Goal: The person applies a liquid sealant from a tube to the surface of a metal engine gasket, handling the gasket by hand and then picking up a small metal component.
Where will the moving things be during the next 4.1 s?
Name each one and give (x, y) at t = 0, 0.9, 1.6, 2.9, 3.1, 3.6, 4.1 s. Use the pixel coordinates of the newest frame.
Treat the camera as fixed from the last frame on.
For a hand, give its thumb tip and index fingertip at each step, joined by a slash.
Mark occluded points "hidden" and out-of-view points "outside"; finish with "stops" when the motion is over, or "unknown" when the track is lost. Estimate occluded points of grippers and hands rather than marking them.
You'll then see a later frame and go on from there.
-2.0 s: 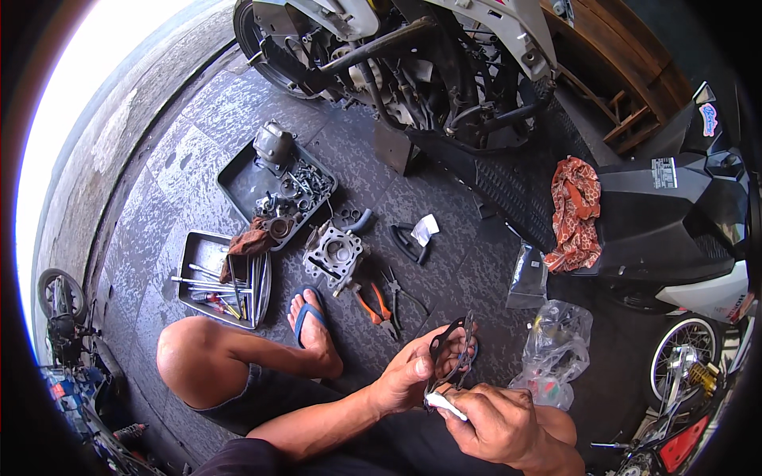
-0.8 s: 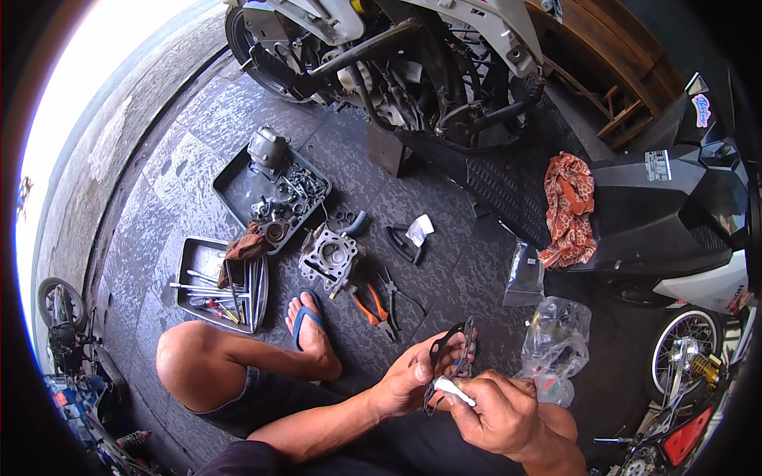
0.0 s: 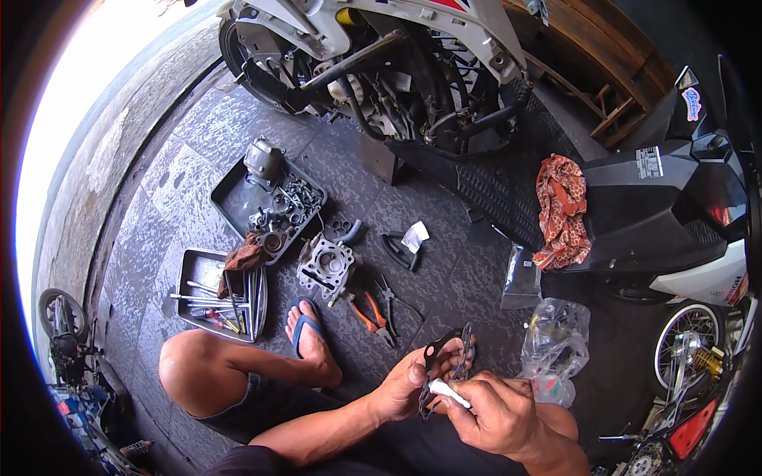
small white sealant tube: (449, 393) (460, 383) (465, 379) (493, 352) (493, 353) (483, 363) (489, 367)
left hand: (413, 368)/(470, 346) (428, 384)/(471, 351) (429, 386)/(472, 349) (416, 385)/(472, 349) stops
right hand: (445, 396)/(457, 389) (457, 389)/(470, 376) (461, 386)/(473, 378) (489, 358)/(499, 352) (490, 356)/(499, 352) (482, 365)/(490, 361) (480, 374)/(495, 368)

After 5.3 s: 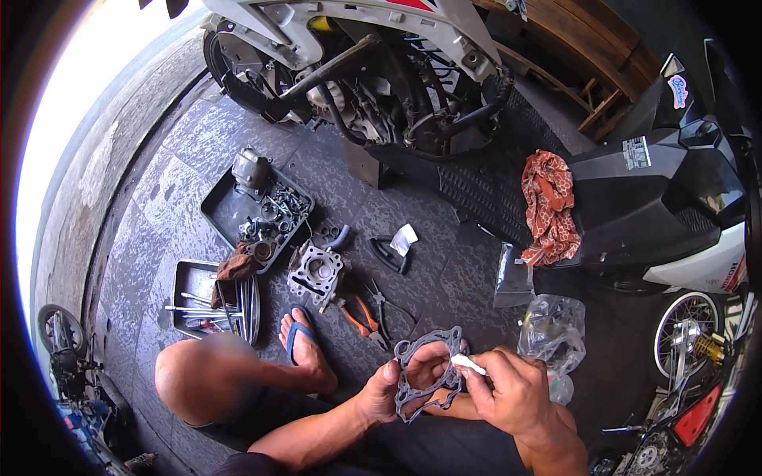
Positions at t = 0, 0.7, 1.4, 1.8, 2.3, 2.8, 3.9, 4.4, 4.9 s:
black metal engine gasket: (429, 372) (426, 370) (424, 373) (421, 371) (420, 366) (418, 364) (404, 352) (410, 353) (412, 353)
small white sealant tube: (469, 364) (475, 356) (477, 356) (460, 375) (449, 387) (456, 378) (455, 385) (431, 395) (416, 416)
left hand: (385, 361)/(459, 346) (374, 350)/(460, 346) (375, 350)/(460, 350) (374, 346)/(452, 343) (373, 346)/(449, 338) (371, 342)/(447, 334) (349, 329)/(431, 320) (359, 333)/(434, 321) (366, 340)/(431, 321)
right hand: (468, 370)/(479, 365) (474, 365)/(480, 353) (475, 364)/(481, 352) (462, 381)/(468, 367) (453, 391)/(460, 377) (452, 390)/(460, 375) (447, 396)/(456, 385) (427, 401)/(436, 391) (415, 418)/(421, 406)

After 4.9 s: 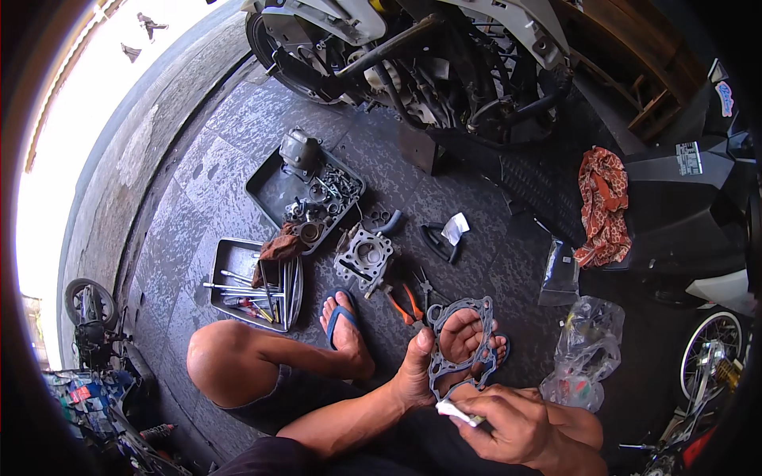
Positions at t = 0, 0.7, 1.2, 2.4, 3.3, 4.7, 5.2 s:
black metal engine gasket: (462, 347) (470, 352) (478, 362) (495, 340) (476, 368) stops
small white sealant tube: (457, 413) (459, 393) (485, 363) (541, 341) (551, 345) (540, 343) (533, 353)
left hand: (418, 331)/(483, 315) (431, 343)/(489, 321) (448, 357)/(499, 330) (468, 335)/(456, 285) (436, 372)/(510, 354) (443, 378)/(511, 356) (441, 379)/(510, 358)
right hand: (456, 415)/(465, 403) (455, 399)/(466, 388) (481, 370)/(497, 354) (537, 346)/(550, 342) (544, 349)/(553, 339) (533, 350)/(543, 338) (528, 359)/(537, 346)

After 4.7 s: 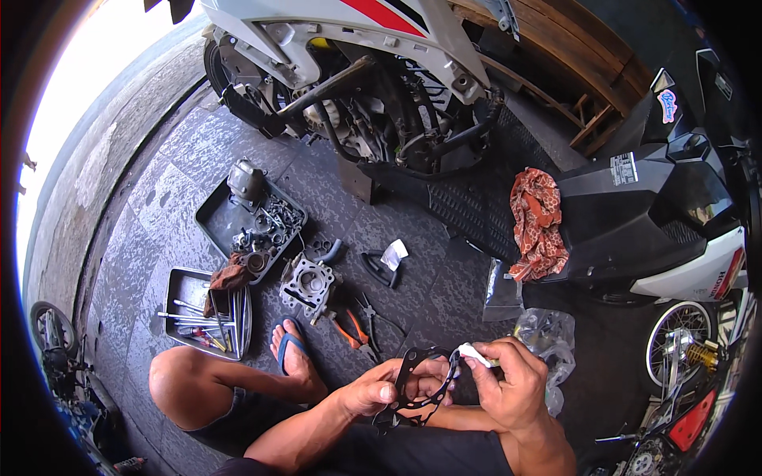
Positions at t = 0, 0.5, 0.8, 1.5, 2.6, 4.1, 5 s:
small white sealant tube: (476, 355) (471, 365) (469, 360) (464, 361) (456, 364) (445, 390) (447, 378)
left hand: (385, 392)/(453, 370) (383, 394)/(452, 371) (396, 395)/(457, 375) (404, 395)/(459, 371) (413, 400)/(455, 380) (413, 396)/(453, 380) (410, 388)/(454, 380)
right hand: (471, 362)/(479, 350) (467, 371)/(475, 358) (462, 366)/(472, 354) (459, 365)/(467, 356) (449, 372)/(460, 359) (439, 390)/(449, 379) (437, 387)/(447, 376)

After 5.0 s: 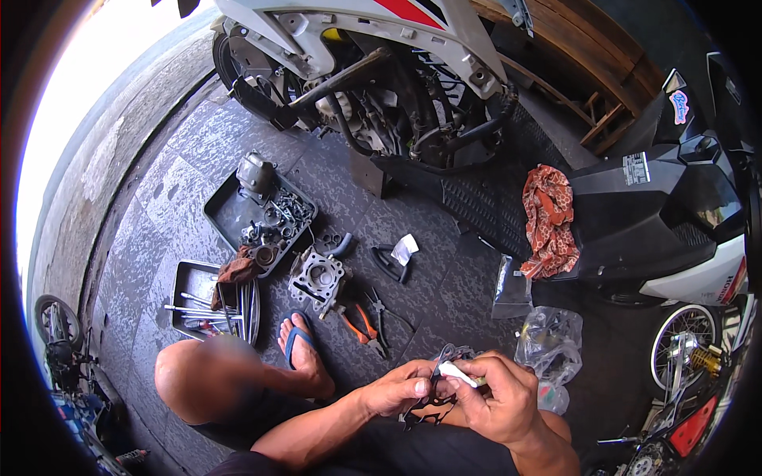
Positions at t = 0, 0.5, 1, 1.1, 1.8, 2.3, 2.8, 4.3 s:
black metal engine gasket: (438, 386) (441, 376) (436, 382) (435, 384) (439, 377) (442, 373) (441, 367) (419, 353)
small white sealant tube: (458, 375) (441, 397) (464, 373) (467, 365) (447, 388) (432, 404) (438, 399) (436, 409)
left hand: (421, 385)/(463, 377) (415, 373)/(464, 374) (414, 374)/(465, 374) (415, 376)/(469, 375) (412, 370)/(464, 375) (419, 369)/(464, 364) (416, 365)/(466, 361) (391, 368)/(437, 324)
right hand: (448, 384)/(459, 373) (439, 396)/(447, 384) (453, 380)/(465, 369) (455, 374)/(468, 364) (439, 394)/(449, 382) (426, 407)/(436, 396) (434, 400)/(444, 390) (427, 409)/(440, 402)

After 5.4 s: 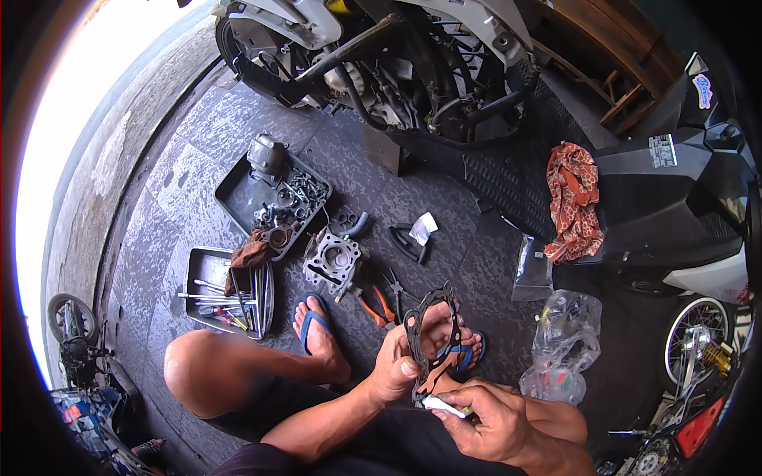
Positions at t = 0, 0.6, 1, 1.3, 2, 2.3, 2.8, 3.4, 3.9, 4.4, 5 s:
black metal engine gasket: (435, 343) (433, 345) (428, 349) (429, 350) (428, 350) (428, 350) (424, 346) (437, 353) (442, 355) (442, 355) (447, 359)
small white sealant tube: (444, 406) (460, 390) (472, 376) (477, 378) (469, 383) (469, 382) (478, 372) (480, 367) (471, 380) (477, 372) (461, 384)
left hand: (406, 368)/(454, 305) (402, 375)/(456, 310) (397, 383)/(451, 310) (398, 388)/(453, 311) unknown
right hand: (436, 408)/(451, 397) (451, 392)/(464, 383) (463, 382)/(473, 374) (469, 381)/(480, 375) (462, 385)/(473, 378) (460, 384)/(473, 378) (469, 376)/(478, 370) (471, 369)/(483, 362) (462, 385)/(475, 375) (464, 380)/(478, 371) (453, 391)/(467, 380)

